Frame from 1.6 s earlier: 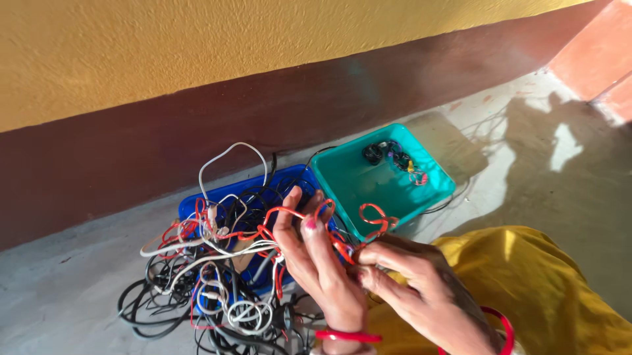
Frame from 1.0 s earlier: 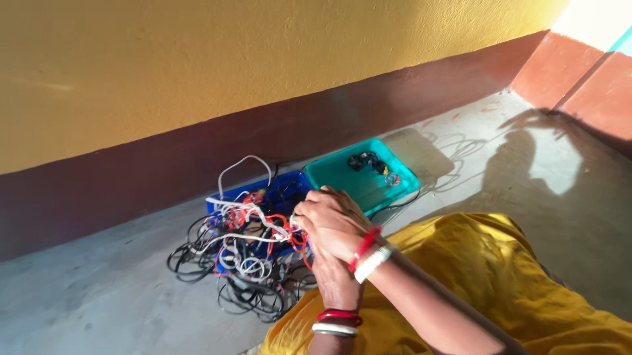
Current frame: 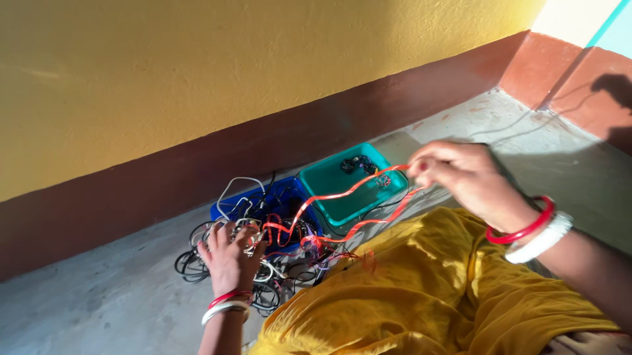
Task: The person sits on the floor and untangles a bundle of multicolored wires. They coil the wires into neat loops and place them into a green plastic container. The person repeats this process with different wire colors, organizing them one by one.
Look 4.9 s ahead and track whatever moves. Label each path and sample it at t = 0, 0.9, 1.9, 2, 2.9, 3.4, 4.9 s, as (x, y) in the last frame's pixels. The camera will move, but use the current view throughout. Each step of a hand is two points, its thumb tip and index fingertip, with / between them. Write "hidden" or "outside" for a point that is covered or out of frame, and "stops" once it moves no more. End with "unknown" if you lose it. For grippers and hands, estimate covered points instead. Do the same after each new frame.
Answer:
red cable with plug: (341, 202) (306, 237) (348, 182) (386, 162) (348, 237) (331, 227) (358, 235)
tangled bundle of multicolored wires: (252, 251) (240, 250) (227, 253) (223, 256) (290, 267) stops
left hand: (265, 243)/(254, 228) (285, 236)/(281, 231) (195, 282)/(194, 276) (183, 299)/(179, 301) (337, 243)/(335, 241) (292, 235)/(291, 229) (364, 260)/(359, 242)
right hand: (418, 171)/(409, 177) (337, 256)/(331, 235) (426, 137)/(411, 154) (473, 100)/(458, 116) (361, 237)/(359, 228) (361, 247)/(354, 236) (386, 205)/(373, 202)

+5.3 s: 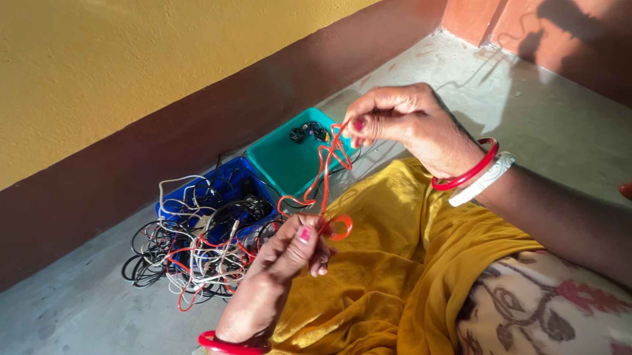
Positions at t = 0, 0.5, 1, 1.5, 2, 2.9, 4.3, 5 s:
red cable with plug: (324, 182) (305, 196) (310, 206) (315, 193) (303, 181) (320, 236) (324, 261) (334, 253)
left hand: (313, 236)/(329, 243) (296, 225)/(302, 233) (308, 238)/(310, 238) (209, 212)/(229, 223) (118, 235)/(132, 240) (269, 213)/(288, 223) (297, 234)/(302, 222) (277, 255)/(285, 271)
right hand: (360, 123)/(352, 124) (342, 196)/(304, 165) (325, 173)/(318, 178) (341, 187)/(344, 179) (352, 170)/(363, 169) (323, 231)/(294, 188) (313, 242)/(319, 227) (336, 234)/(323, 224)

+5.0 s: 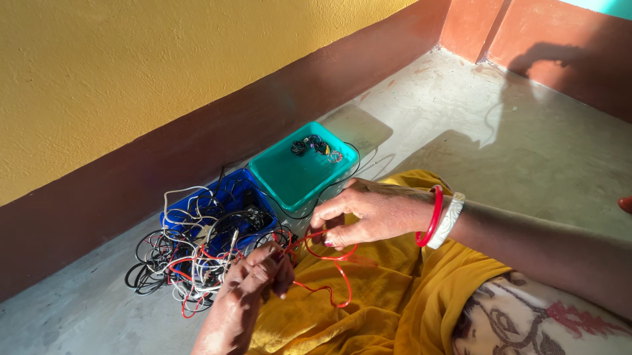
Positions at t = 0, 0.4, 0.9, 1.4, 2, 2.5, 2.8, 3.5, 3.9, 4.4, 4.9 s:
red cable with plug: (328, 261) (315, 248) (327, 216) (278, 187) (317, 211) (297, 220) (323, 276) (313, 259) (316, 258) (288, 248) (311, 256)
left hand: (273, 263)/(280, 279) (258, 247)/(265, 273) (251, 243)/(269, 268) (105, 263)/(115, 280) (238, 233)/(245, 260) (240, 235)/(247, 261) (289, 255)/(296, 265) (285, 252)/(309, 251) (286, 260)/(309, 273) (245, 237)/(256, 227) (300, 243)/(306, 238)
right hand: (330, 244)/(318, 233) (326, 226)/(324, 231) (348, 204)/(352, 189) (386, 133)/(382, 126) (353, 214)/(348, 172) (352, 198)/(335, 196) (280, 251)/(279, 234) (309, 233)/(303, 229) (308, 230)/(307, 230) (322, 262)/(321, 250) (346, 263)/(330, 250)

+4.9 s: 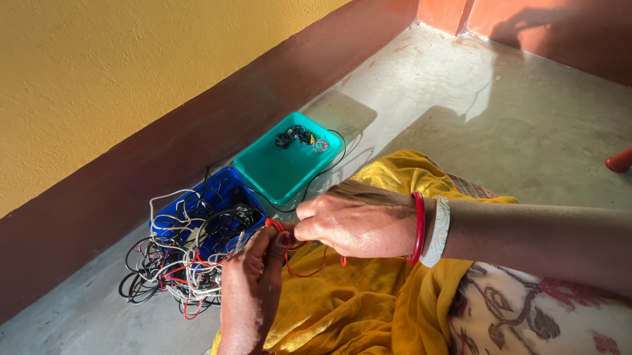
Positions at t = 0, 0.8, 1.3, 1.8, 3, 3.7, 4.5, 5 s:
red cable with plug: (296, 251) (293, 226) (282, 204) (308, 193) (276, 215) (274, 235) (295, 233) (303, 255)
left hand: (284, 239)/(291, 233) (275, 248)/(291, 250) (208, 235)/(204, 239) (228, 256)/(244, 260) (189, 225)/(196, 211) (234, 229)/(238, 214) (287, 247)/(302, 257) (278, 243)/(300, 245)
right hand: (332, 255)/(314, 244) (294, 223)/(271, 182) (317, 188)/(315, 195) (357, 129)/(357, 132) (331, 198)/(333, 214) (331, 240)/(342, 234) (304, 242)/(278, 199) (300, 231)/(302, 225)

